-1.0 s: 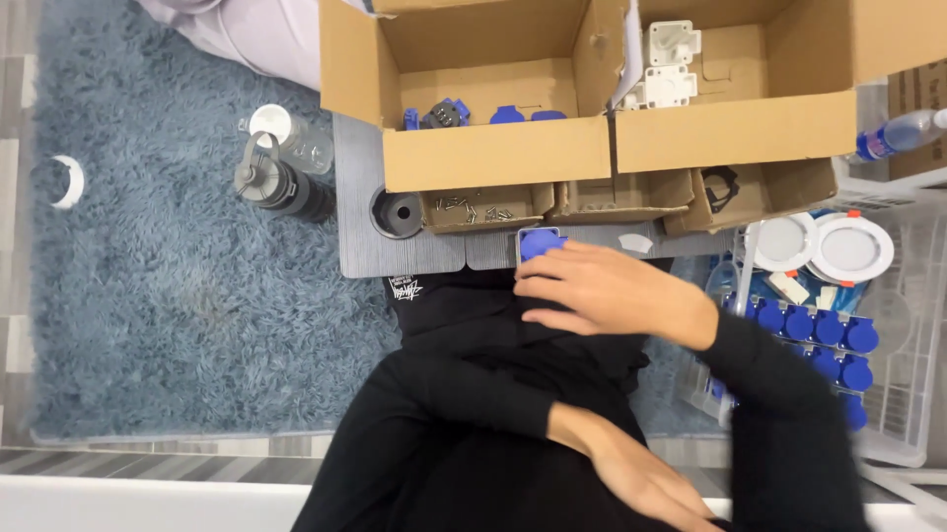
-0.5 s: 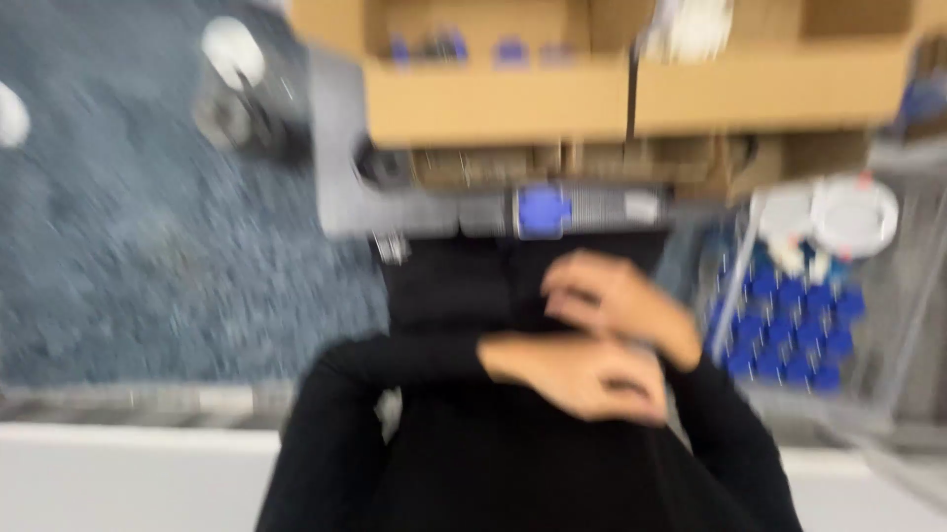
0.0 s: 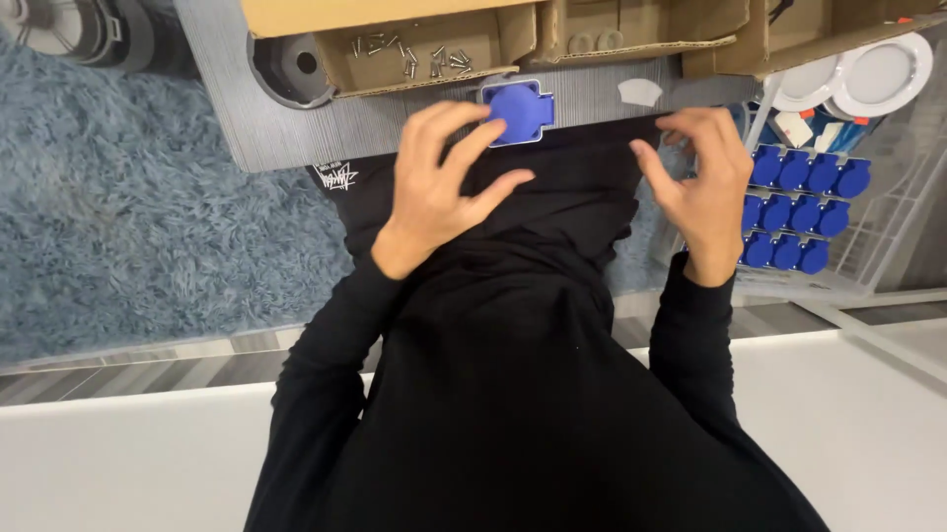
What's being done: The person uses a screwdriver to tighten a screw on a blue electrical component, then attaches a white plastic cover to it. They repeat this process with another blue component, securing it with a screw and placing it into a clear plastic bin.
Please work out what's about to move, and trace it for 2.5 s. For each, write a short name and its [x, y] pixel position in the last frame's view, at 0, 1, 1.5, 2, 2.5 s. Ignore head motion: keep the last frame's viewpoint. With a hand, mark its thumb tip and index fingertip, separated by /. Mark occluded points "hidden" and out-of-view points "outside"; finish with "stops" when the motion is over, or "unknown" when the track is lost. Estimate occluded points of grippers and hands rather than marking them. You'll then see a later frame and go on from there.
blue electrical socket with flip lid: [516, 112] [481, 130] [492, 141] stops
left hand: [530, 168]/[504, 120] [516, 133]/[501, 99] [521, 138]/[508, 106] stops
right hand: [633, 137]/[657, 123] [549, 21]/[576, 54] outside/[568, 25] [585, 29]/[577, 9] [533, 136]/[537, 115]

